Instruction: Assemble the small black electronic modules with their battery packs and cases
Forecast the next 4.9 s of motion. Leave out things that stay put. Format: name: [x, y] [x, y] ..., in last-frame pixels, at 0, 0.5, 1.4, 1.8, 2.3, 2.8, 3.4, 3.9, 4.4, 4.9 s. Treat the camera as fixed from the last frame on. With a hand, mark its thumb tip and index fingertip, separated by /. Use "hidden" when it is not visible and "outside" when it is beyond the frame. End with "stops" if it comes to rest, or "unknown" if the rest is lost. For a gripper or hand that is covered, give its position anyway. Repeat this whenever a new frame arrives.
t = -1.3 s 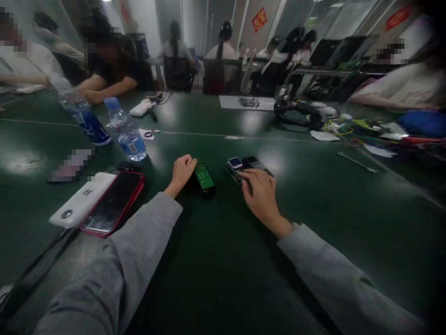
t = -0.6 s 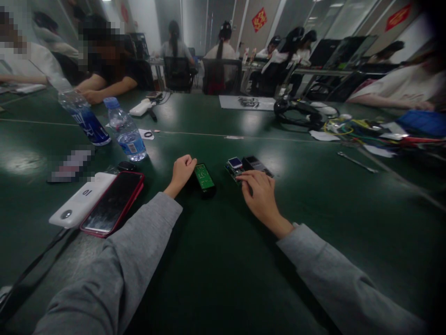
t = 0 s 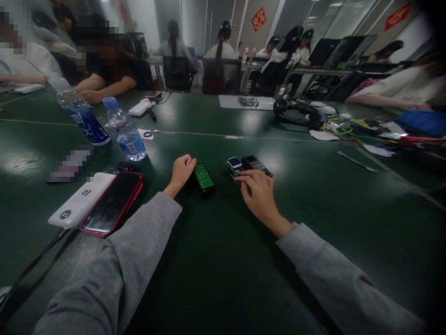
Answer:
black plastic case: [205, 182] [205, 182] [205, 182] [205, 182] [205, 182] [205, 182] [209, 182] [214, 176] [207, 174] [214, 166]
right hand: [243, 183]/[236, 179] [243, 184]/[236, 181] [244, 185]/[236, 181] [244, 185]/[236, 181] [244, 184]/[236, 180] [231, 191]/[224, 175] [206, 194]/[213, 171] [212, 185]/[218, 167] [206, 192]/[202, 173] [218, 181]/[220, 160]

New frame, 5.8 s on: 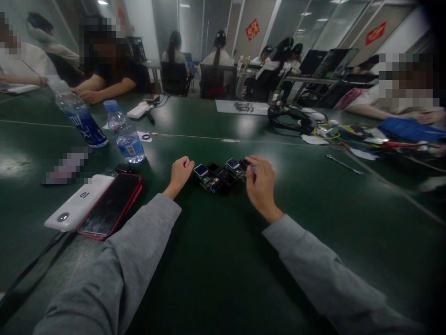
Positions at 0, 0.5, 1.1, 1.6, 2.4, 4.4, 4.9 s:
right hand: [250, 169]/[246, 159] [258, 175]/[255, 166] [246, 182]/[243, 169] [247, 179]/[244, 170] [256, 175]/[256, 165] unknown

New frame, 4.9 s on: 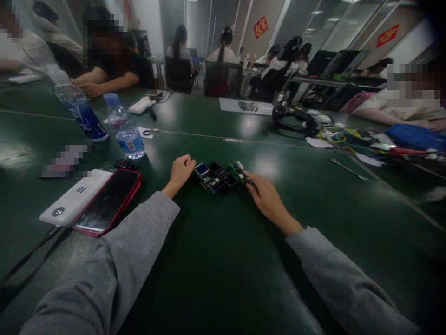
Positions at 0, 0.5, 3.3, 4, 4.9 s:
black plastic case: [222, 175] [222, 175] [222, 175] [220, 172] [234, 176]
green circuit board with display: [240, 173] [245, 175] hidden [230, 154] [230, 154]
right hand: [249, 185]/[244, 173] [259, 181]/[255, 175] unknown

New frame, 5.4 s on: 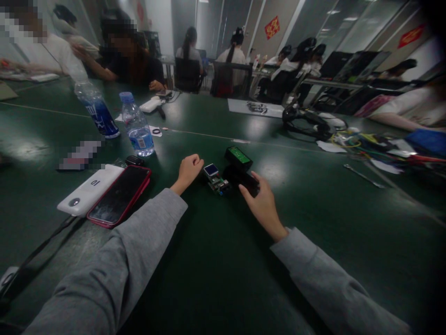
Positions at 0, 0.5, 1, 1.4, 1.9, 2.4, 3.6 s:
green circuit board with display: [217, 180] [217, 180] [217, 180] [214, 179] [219, 180] [229, 179] [228, 182]

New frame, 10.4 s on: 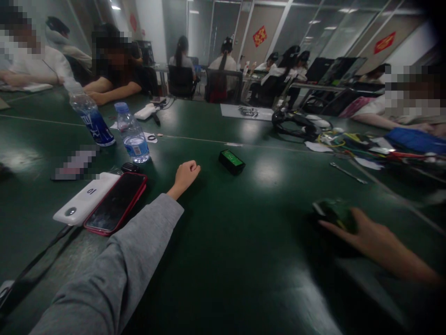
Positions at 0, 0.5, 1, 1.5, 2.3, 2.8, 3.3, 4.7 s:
black plastic case: hidden [228, 192] [228, 192] [230, 192] [223, 185] [221, 181] [222, 178] [213, 175]
green circuit board with display: hidden [232, 171] [233, 183] [231, 189] [221, 183] [218, 177] [216, 179] [212, 173]
left hand: [198, 168]/[191, 172] [198, 167]/[191, 172] [198, 167]/[192, 172] [199, 167]/[192, 172] [213, 173]/[205, 174] [209, 167]/[207, 167] [207, 173]/[207, 168] [197, 168]/[202, 166]

